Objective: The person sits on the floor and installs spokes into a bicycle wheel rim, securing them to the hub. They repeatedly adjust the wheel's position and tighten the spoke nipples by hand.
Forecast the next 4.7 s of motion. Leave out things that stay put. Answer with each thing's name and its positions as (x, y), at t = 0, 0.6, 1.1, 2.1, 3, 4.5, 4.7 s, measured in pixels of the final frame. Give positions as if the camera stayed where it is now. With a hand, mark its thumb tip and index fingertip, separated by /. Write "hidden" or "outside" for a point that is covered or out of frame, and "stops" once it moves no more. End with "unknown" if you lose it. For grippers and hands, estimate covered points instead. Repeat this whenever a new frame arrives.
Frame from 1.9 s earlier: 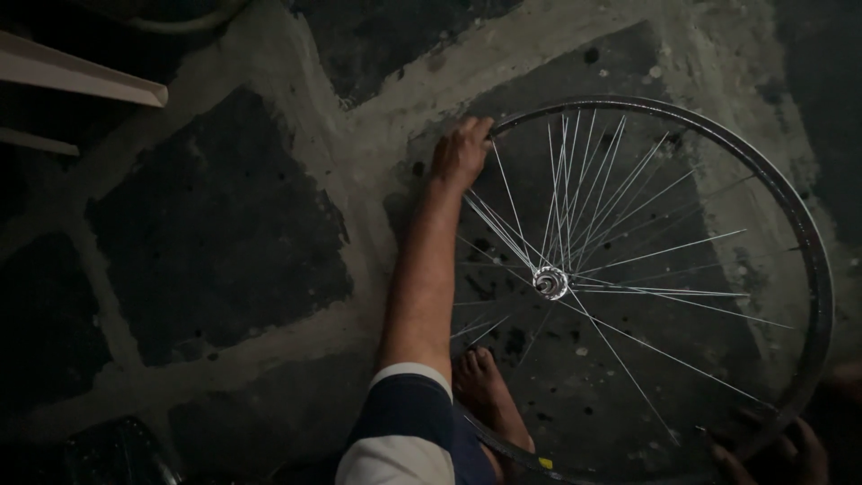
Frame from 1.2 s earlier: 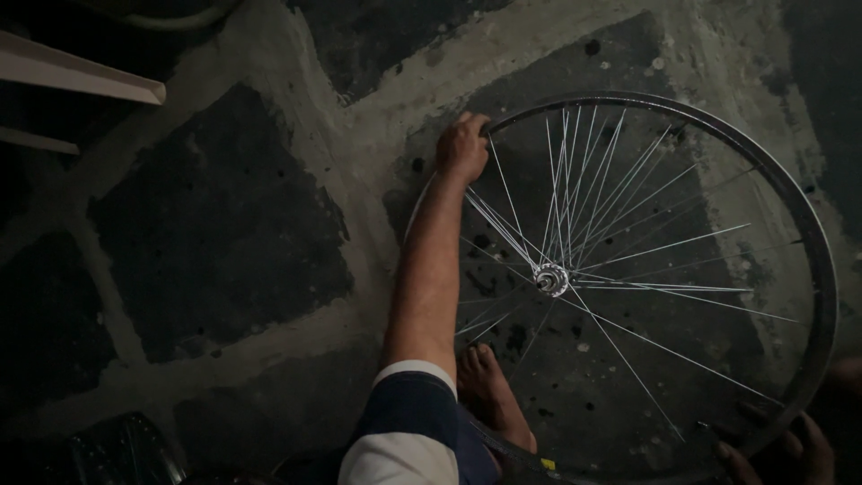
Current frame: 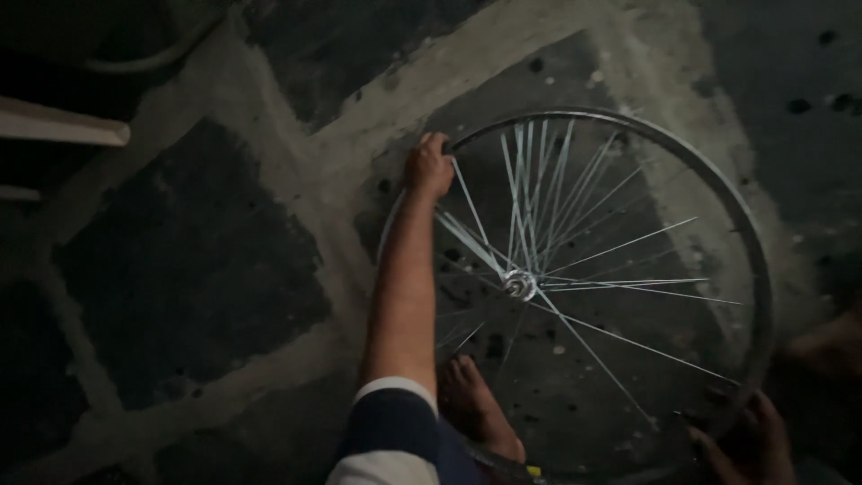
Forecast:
metal spoked bicycle wheel: (566, 294) (566, 287) (565, 290) (551, 300) (534, 267) (551, 245) (556, 238)
left hand: (447, 155)/(445, 140) (544, 96)/(559, 92) (543, 99)/(561, 85) (619, 111)/(629, 112) (715, 360)/(708, 335) (708, 329)/(703, 306) (716, 334)/(719, 302)
right hand: (699, 433)/(748, 388) (698, 435)/(746, 389) (697, 440)/(747, 393) (686, 445)/(736, 397) (702, 426)/(749, 366) (691, 417)/(744, 355) (694, 414)/(751, 348)

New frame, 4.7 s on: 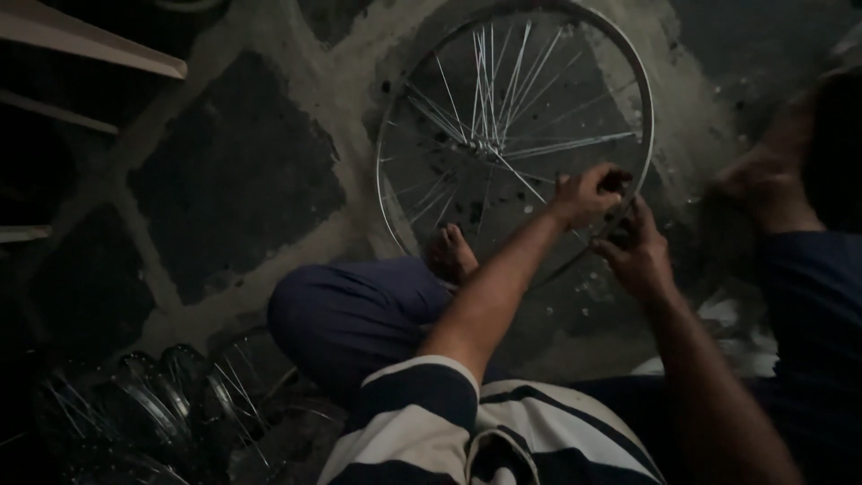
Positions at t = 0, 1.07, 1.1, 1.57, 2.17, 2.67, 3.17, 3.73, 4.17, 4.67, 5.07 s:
small black-handled screwdriver: hidden hidden hidden (703, 222) (683, 224) (668, 226) (662, 224) (653, 220) (622, 227) (621, 209) (617, 212)
left hand: (618, 196)/(624, 176) (626, 190)/(626, 170) (627, 191)/(626, 171) (560, 215)/(558, 201) (557, 207)/(557, 195) (551, 207)/(550, 192) (538, 209)/(535, 197) (593, 206)/(588, 201) (603, 209)/(592, 195) stops
right hand: (595, 245)/(635, 193) (606, 239)/(643, 193) (610, 236)/(644, 193) (688, 224)/(701, 217) (662, 216)/(676, 214) (662, 236)/(662, 225) (657, 251)/(663, 244) (647, 221)/(645, 217) (618, 233)/(617, 225) (602, 220)/(617, 203) (598, 225)/(613, 206)

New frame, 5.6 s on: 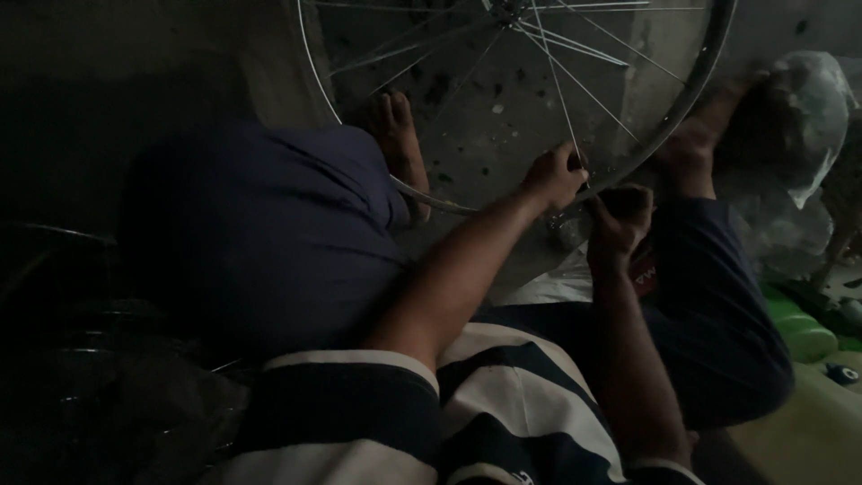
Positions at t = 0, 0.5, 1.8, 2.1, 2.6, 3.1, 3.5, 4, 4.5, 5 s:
metal spoked bicycle wheel: (512, 47) (521, 25) (559, 54) (556, 61) (562, 78) (566, 70) (555, 67) (578, 52) (577, 46) (571, 33)
small black-handled screwdriver: (616, 198) (614, 208) (624, 217) (620, 220) (622, 225) (634, 233) (628, 231) hidden hidden hidden
left hand: (584, 173)/(579, 162) (584, 179)/(578, 168) (597, 189)/(585, 168) (596, 193)/(585, 173) (623, 207)/(620, 188) (606, 202)/(605, 191) (603, 197)/(600, 184) (611, 192)/(619, 183) (633, 192)/(638, 172) (638, 178)/(633, 166)
right hand: (589, 198)/(617, 189) (596, 207)/(601, 196) (607, 215)/(616, 210) (605, 218)/(614, 212) (611, 223)/(621, 217) (623, 230)/(637, 221) (614, 232)/(635, 222) (606, 240)/(653, 208) (607, 237)/(663, 199) (611, 224)/(660, 196)

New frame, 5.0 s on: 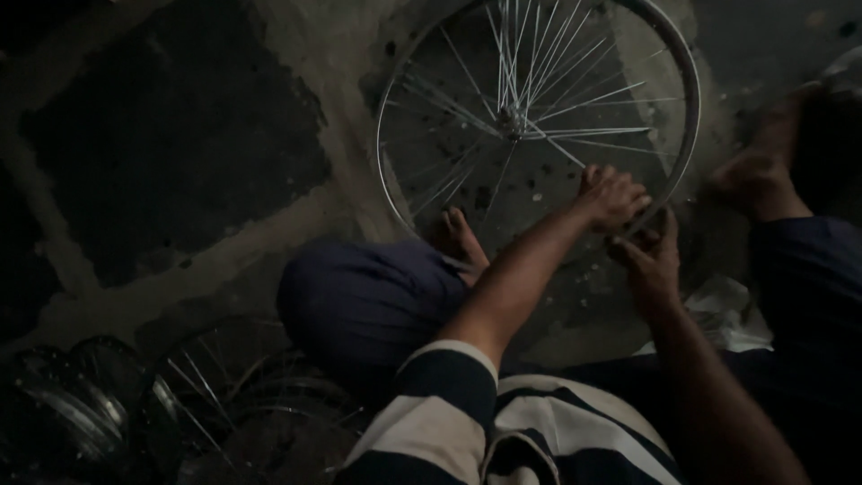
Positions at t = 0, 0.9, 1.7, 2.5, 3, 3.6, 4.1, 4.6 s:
metal spoked bicycle wheel: (533, 127) (536, 132) (536, 132) (541, 142) (523, 145) (518, 135) (518, 136) (551, 153)
left hand: (645, 204)/(641, 197) (497, 166)/(490, 160) (551, 182)/(546, 187) (575, 241)/(568, 224) (599, 236)/(588, 231) (603, 228)/(593, 227) (609, 222)/(600, 221) (625, 270)/(630, 249)
right hand: (619, 244)/(658, 210) (601, 230)/(605, 233) (594, 231)/(607, 230) (607, 235)/(614, 231) (670, 263)/(679, 254) (643, 256)/(647, 255) (664, 247)/(669, 241) (565, 217)/(565, 205)

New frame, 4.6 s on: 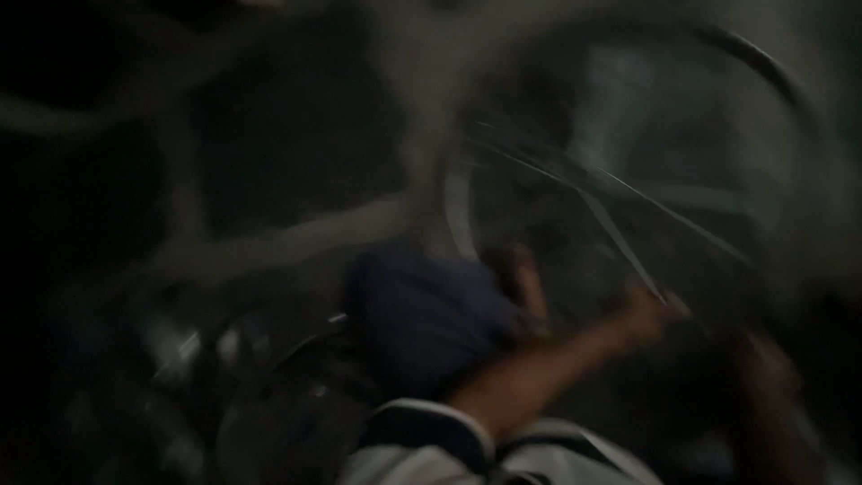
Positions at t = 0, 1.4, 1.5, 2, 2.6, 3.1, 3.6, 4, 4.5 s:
metal spoked bicycle wheel: (626, 189) (686, 181) (693, 184) (587, 159) (628, 162) (607, 177) (649, 165) (601, 164) (592, 166)
small black-handled screwdriver: hidden hidden hidden hidden (678, 327) (676, 310) (694, 318) (715, 311) (717, 293)
left hand: (672, 333)/(683, 312) (736, 327)/(735, 304) (734, 329)/(731, 307) (636, 270)/(624, 254) (621, 219)/(581, 191) (628, 234)/(629, 236) (663, 277)/(642, 277) (674, 274)/(665, 268) (692, 270)/(683, 271)
right hand: (622, 258)/(627, 246) (560, 271)/(562, 256) (563, 269)/(566, 255) (660, 324)/(666, 310) (657, 329)/(657, 319) (658, 315)/(660, 304) (671, 322)/(669, 312) (695, 308)/(701, 298) (692, 297)/(711, 289)

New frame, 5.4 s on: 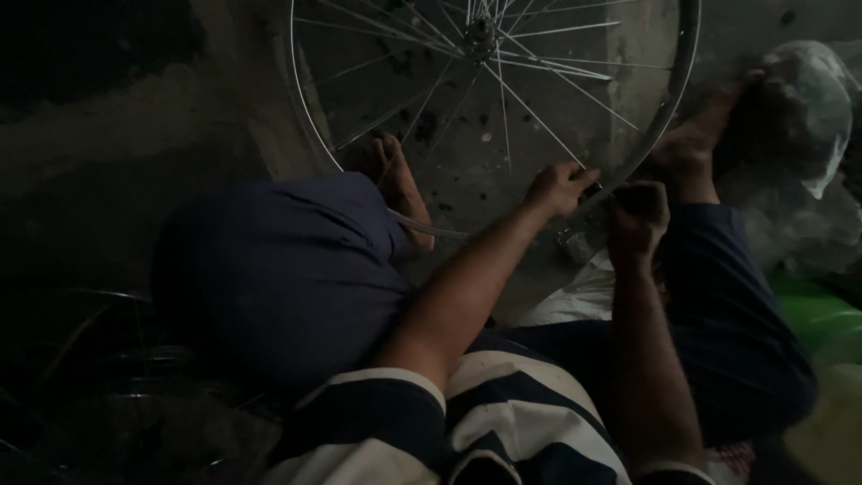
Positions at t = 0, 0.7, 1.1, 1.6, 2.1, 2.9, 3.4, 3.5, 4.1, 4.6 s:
metal spoked bicycle wheel: (492, 61) (503, 53) (528, 50) (537, 61) (531, 61) (524, 66) (521, 63) (528, 61) (528, 76) (533, 76)
small black-handled screwdriver: (629, 195) (625, 202) (632, 206) (634, 219) (625, 218) (612, 215) (603, 218) (610, 217) hidden hidden
left hand: (597, 173)/(583, 180) (601, 166)/(587, 150) (605, 187)/(617, 152) (615, 196)/(629, 165) (606, 196)/(614, 173) (601, 185)/(606, 172) (596, 185)/(594, 170) (602, 183)/(603, 168) (585, 204)/(588, 192) outside
right hand: (610, 197)/(627, 191) (606, 203)/(606, 194) (620, 201)/(620, 197) (617, 208)/(627, 202) (619, 212)/(624, 209) (591, 220)/(630, 180) (584, 225)/(626, 184) (585, 226)/(633, 186) (576, 230)/(607, 193) (588, 229)/(627, 214)

